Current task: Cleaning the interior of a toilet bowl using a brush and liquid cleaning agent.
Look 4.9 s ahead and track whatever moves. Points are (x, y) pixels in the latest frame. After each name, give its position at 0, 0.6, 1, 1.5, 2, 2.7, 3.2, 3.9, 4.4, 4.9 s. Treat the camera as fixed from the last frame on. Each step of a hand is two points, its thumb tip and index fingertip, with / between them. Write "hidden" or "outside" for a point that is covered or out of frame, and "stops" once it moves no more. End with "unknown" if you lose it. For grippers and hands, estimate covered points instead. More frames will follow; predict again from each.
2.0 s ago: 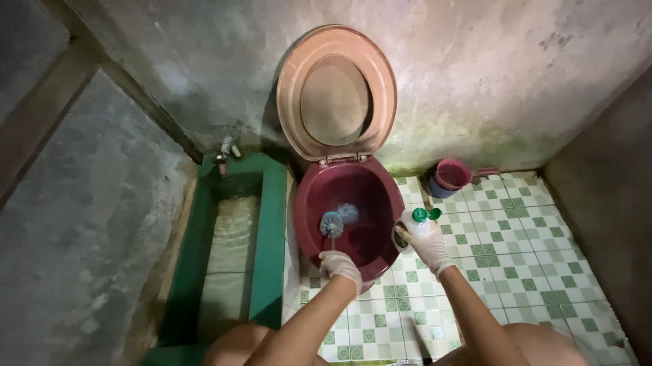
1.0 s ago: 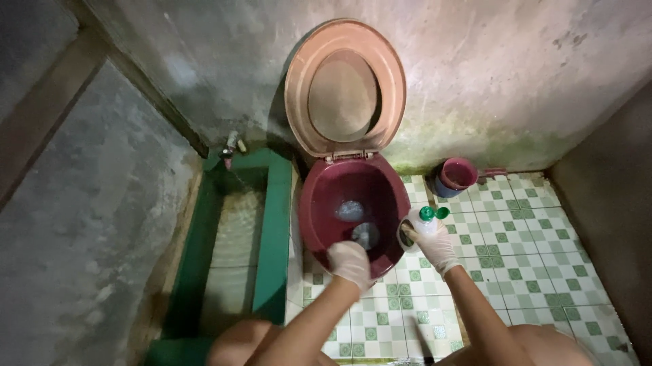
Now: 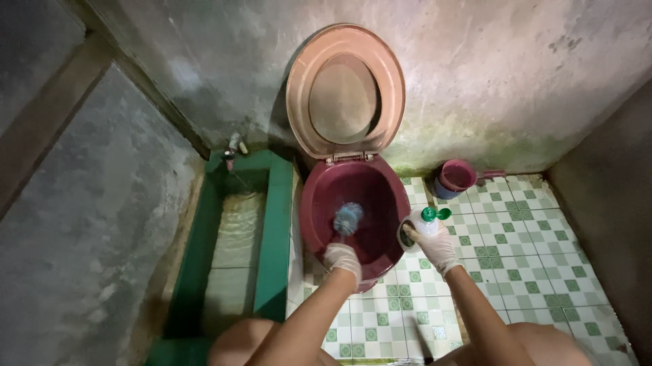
blue-headed toilet brush: (344, 229) (346, 240) (350, 228) (352, 229) (364, 247) (355, 241) (368, 251) (357, 248) (363, 245) (346, 232)
left hand: (342, 252)/(337, 253) (363, 280)/(348, 265) (352, 259)/(351, 262) (349, 257)/(347, 258) (370, 287)/(351, 276) (355, 281)/(350, 276) (360, 299)/(355, 277) (378, 285)/(359, 288) (358, 267)/(355, 269) (341, 264)/(341, 254)

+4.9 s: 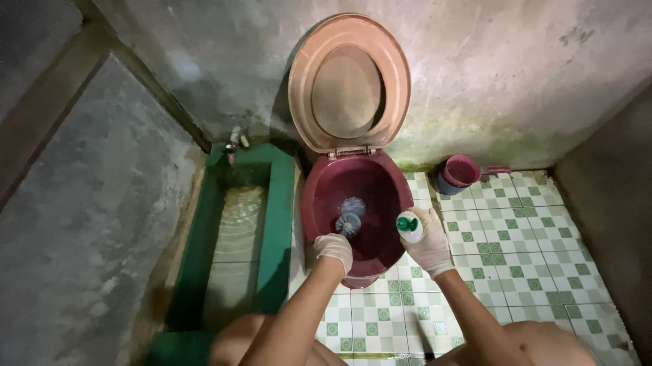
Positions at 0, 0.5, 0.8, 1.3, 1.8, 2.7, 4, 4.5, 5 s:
white cleaner bottle with green cap: (416, 230) (439, 237) (437, 239) (436, 241) (450, 177) (377, 163) (390, 162) (416, 218) (425, 220)
right hand: (402, 232)/(409, 216) (418, 232)/(413, 219) (413, 234)/(408, 225) (407, 237)/(402, 232) (421, 187)/(423, 176) (354, 167)/(352, 161) (363, 162)/(364, 158) (392, 219)/(389, 220) (406, 208)/(416, 196)

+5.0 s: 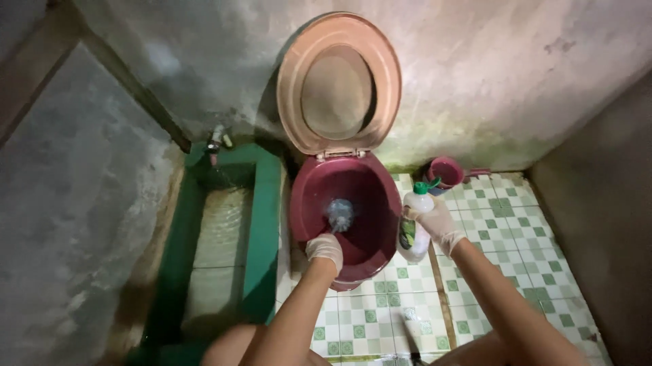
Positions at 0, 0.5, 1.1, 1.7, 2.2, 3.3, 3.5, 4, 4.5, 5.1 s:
blue-headed toilet brush: (338, 221) (341, 218) (340, 221) (334, 229) (337, 232) (346, 221) (336, 228) (344, 231) (332, 234) (366, 237)
white cleaner bottle with green cap: (416, 224) (414, 224) (413, 228) (407, 233) stops
left hand: (332, 251)/(329, 248) (331, 245)/(329, 242) (333, 246)/(331, 246) (344, 259)/(342, 254) (336, 263)/(334, 258) (328, 250)/(323, 244) (333, 262)/(330, 254) (337, 256)/(336, 250) (345, 264)/(345, 259) (353, 276)/(351, 276)
right hand: (397, 212)/(406, 199) (398, 215)/(413, 208) (389, 223)/(406, 211) (386, 232)/(397, 223) (381, 237)/(400, 222) (386, 232)/(404, 214) (385, 232)/(401, 213) (384, 237)/(401, 209) (382, 235)/(402, 204) (389, 239)/(401, 210)

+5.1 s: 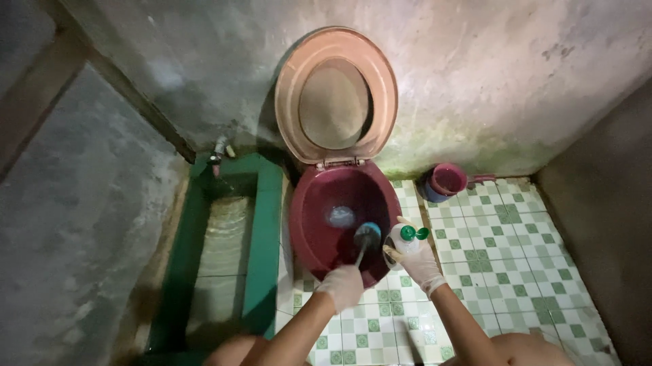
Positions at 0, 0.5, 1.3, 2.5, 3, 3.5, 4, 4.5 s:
blue-headed toilet brush: (365, 245) (366, 222) (351, 243) (318, 232) (353, 264) (354, 253) (331, 238) (345, 233)
left hand: (351, 284)/(350, 284) (361, 255)/(352, 265) (321, 272)/(323, 273) (319, 276)/(312, 264) (335, 290)/(331, 282) (352, 294)/(341, 281) (332, 269)/(329, 265) (338, 278)/(338, 275)
right hand: (385, 247)/(397, 217) (386, 239)/(402, 227) (389, 246)/(399, 232) (388, 246)/(402, 224) (385, 247)/(395, 230) (392, 249)/(400, 227) stops

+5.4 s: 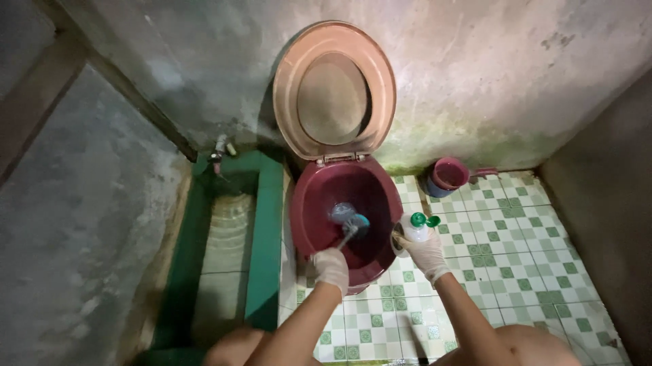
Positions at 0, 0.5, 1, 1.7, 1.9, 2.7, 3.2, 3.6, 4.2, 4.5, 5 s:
blue-headed toilet brush: (351, 232) (352, 231) (356, 237) (343, 228) (338, 227) (355, 246) (353, 240) (343, 228) (342, 231) (359, 229) (363, 236)
left hand: (330, 267)/(333, 265) (334, 268)/(339, 269) (335, 279)/(336, 274) (334, 258)/(333, 256) (339, 266)/(340, 253) (350, 264)/(348, 260) (359, 265)/(354, 256) (347, 257)/(345, 252) (359, 260)/(354, 255) (350, 255)/(354, 255) (370, 260)/(365, 262)

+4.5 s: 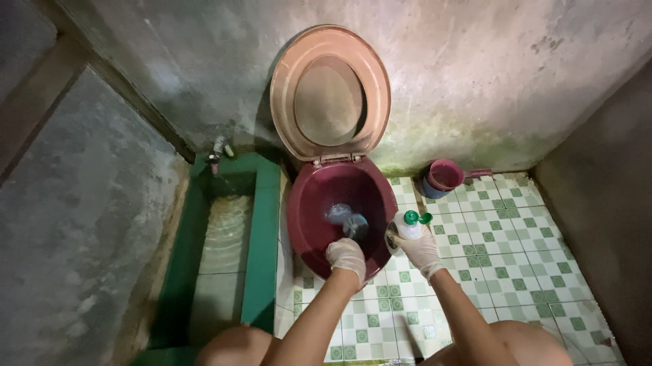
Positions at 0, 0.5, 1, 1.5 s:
left hand: (345, 255)/(349, 255) (364, 260)/(359, 262) (350, 241)/(345, 246) (348, 255)/(346, 251)

